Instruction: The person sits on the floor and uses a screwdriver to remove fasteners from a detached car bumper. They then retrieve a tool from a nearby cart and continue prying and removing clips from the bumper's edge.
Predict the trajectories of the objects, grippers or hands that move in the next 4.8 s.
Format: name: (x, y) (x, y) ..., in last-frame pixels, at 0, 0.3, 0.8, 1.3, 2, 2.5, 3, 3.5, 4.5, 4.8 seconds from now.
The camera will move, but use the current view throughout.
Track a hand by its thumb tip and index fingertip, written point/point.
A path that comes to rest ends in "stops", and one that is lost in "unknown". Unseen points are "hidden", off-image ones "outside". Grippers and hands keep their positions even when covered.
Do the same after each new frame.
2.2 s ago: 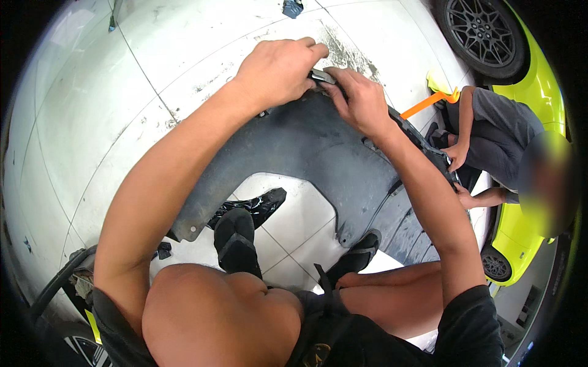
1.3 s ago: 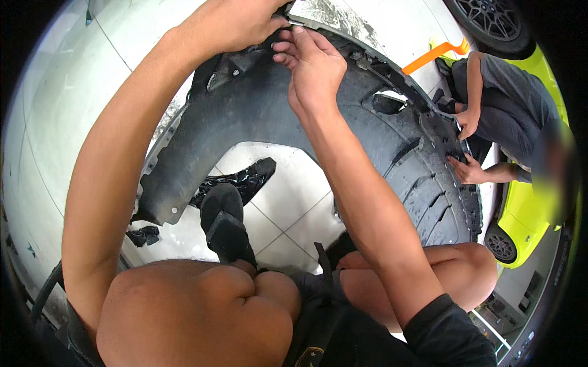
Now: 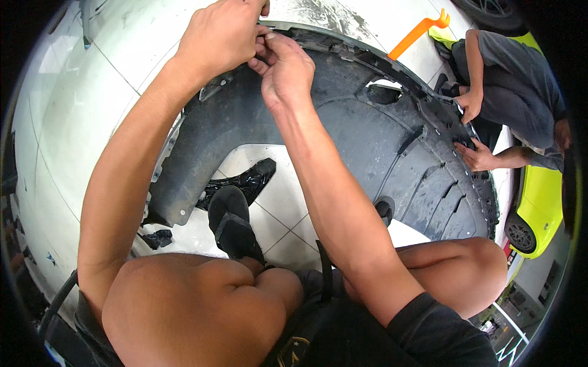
black car bumper panel with liner: (345, 128) (354, 128) (348, 128) (348, 123) (359, 121) (354, 119) (358, 120) (374, 118) (165, 216) (165, 216)
black three-tier tool cart: hidden hidden hidden hidden hidden hidden hidden (93, 351) (105, 342) (106, 350)
left hand: (257, 28)/(253, 11) (260, 32)/(252, 12) (243, 27)/(248, 13) (243, 28)/(246, 9) (274, 34)/(280, 21) (281, 41)/(281, 26) (278, 40)/(282, 24) (301, 31)/(303, 23) (99, 349)/(99, 349) (99, 361)/(100, 360)
right hand: (273, 35)/(265, 33) (272, 34)/(262, 33) (266, 30)/(258, 35) (260, 27)/(254, 39) (291, 49)/(285, 46) (292, 49)/(284, 46) (294, 51)/(285, 50) (304, 70)/(292, 66) (158, 102)/(157, 117) (123, 103)/(127, 116)

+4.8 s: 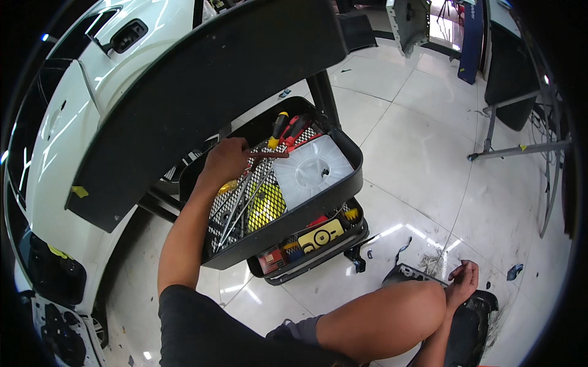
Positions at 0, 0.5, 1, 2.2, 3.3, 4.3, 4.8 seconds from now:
black three-tier tool cart: (257, 170) (260, 168) (268, 169) (396, 275) stops
translucent white plastic box: (312, 172) (321, 175) (319, 175) (292, 192) hidden hidden hidden
green tape roll: hidden hidden hidden hidden (254, 124) (226, 82) (176, 63)
long black and yellow screwdriver: hidden hidden hidden hidden (196, 154) (196, 154) (200, 66)
left hand: (249, 155)/(244, 153) (288, 187)/(302, 178) (302, 192)/(307, 179) (296, 170)/(292, 170) (338, 244)/(354, 230) (342, 254)/(359, 241) (349, 262)/(367, 248)
right hand: (471, 265)/(464, 264) (472, 257)/(465, 258) (476, 250)/(468, 252) (478, 252)/(471, 251) unknown

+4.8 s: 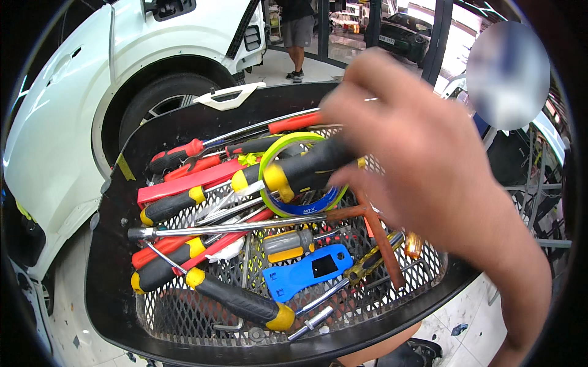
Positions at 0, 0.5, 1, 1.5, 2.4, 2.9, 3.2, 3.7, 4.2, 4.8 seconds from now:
black car bumper panel with liner: (413, 356) (413, 356) (413, 356) (413, 356) outside outside outside outside stops
stubby grey and yellow screwdriver: (296, 243) (374, 316) (400, 337) (412, 346) (405, 362) (413, 363) stops
left hand: (347, 326)/(358, 316) (329, 314)/(337, 305) (338, 315)/(336, 288) (456, 315)/(460, 308) (423, 361)/(424, 360) (422, 358)/(427, 358) stops
right hand: (346, 177)/(331, 143) (357, 234)/(367, 212) (466, 282)/(460, 280) (416, 345)/(416, 336) (411, 361)/(412, 357) (417, 360)/(418, 359) (417, 359)/(417, 358) stops

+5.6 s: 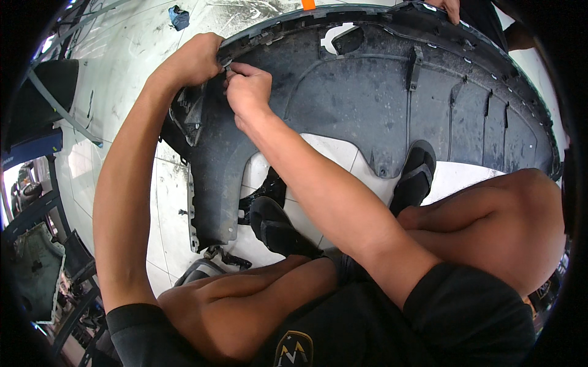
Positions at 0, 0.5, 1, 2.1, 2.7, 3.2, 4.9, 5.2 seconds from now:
stubby grey and yellow screwdriver: (231, 76) (227, 74) (229, 72) (229, 73) (232, 76) (296, 100) (229, 78) (271, 100)
left hand: (213, 66)/(217, 56) (216, 67)/(217, 55) (215, 68)/(214, 54) (221, 65)/(222, 42) (221, 66)/(221, 35) (221, 68)/(226, 38) (213, 75)/(213, 58) (223, 72)/(221, 55)
right hand: (229, 73)/(227, 67) (231, 71)/(231, 69) (228, 70)/(223, 67) (230, 75)/(226, 70) (230, 73)/(224, 67) (287, 98)/(283, 93) (227, 76)/(226, 82) (267, 102)/(269, 100)

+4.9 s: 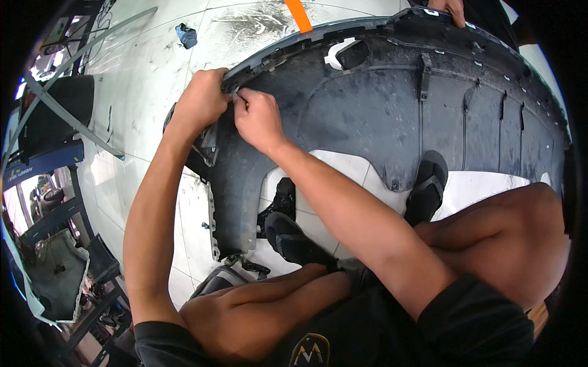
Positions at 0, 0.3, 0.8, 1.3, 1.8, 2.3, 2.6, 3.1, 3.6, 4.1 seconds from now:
black car bumper panel with liner: (358, 110) (359, 109) (318, 123) (290, 130) (270, 140) (270, 139) (270, 139) (272, 138) (274, 139) (276, 134)
stubby grey and yellow screwdriver: (242, 100) (285, 119) (335, 119) (245, 110) (223, 109) (223, 111) (231, 113) (226, 108) (237, 103) (235, 109)
left hand: (227, 97)/(225, 80) (235, 95)/(232, 77) (222, 93)/(220, 74) (220, 103)/(218, 91) (206, 106)/(196, 73) (206, 107)/(198, 78) (205, 108)/(200, 80) (200, 104)/(194, 93) (195, 102)/(191, 90) (206, 104)/(203, 85)
right hand: (240, 98)/(240, 104) (281, 121)/(283, 119) (331, 120)/(330, 117) (243, 112)/(244, 114) (225, 123)/(227, 115) (225, 120)/(222, 117) (233, 114)/(228, 123) (227, 103)/(219, 111) (240, 91)/(228, 99) (232, 104)/(232, 118)

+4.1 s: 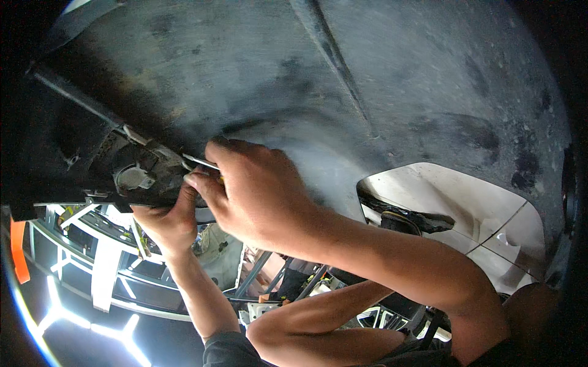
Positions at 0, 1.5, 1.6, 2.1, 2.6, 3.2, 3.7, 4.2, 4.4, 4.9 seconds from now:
black car bumper panel with liner: (340, 92) (375, 122) (371, 139) (436, 114) (419, 152) (321, 233) (303, 217) (314, 246) (291, 233) (293, 198)
stubby grey and yellow screwdriver: (213, 167) (241, 175) (224, 173) (206, 152) (250, 154) (258, 142) (236, 194) (221, 146) (269, 166) (279, 179)
left hand: (191, 175)/(167, 162) (192, 177)/(190, 163) (191, 179)/(190, 163) (209, 173)/(192, 159) (192, 177)/(179, 147) (143, 190)/(187, 147) (136, 178)/(185, 149) (137, 185)/(189, 155) (135, 184)/(180, 148) (127, 228)/(130, 191)
right hand: (198, 178)/(223, 178) (229, 185)/(233, 171) (227, 179)/(236, 166) (231, 162)/(207, 147) (238, 174)/(239, 151) (247, 150)/(270, 143) (225, 198)/(256, 198) (200, 143)/(226, 148) (254, 173)/(277, 162) (274, 185)/(262, 155)

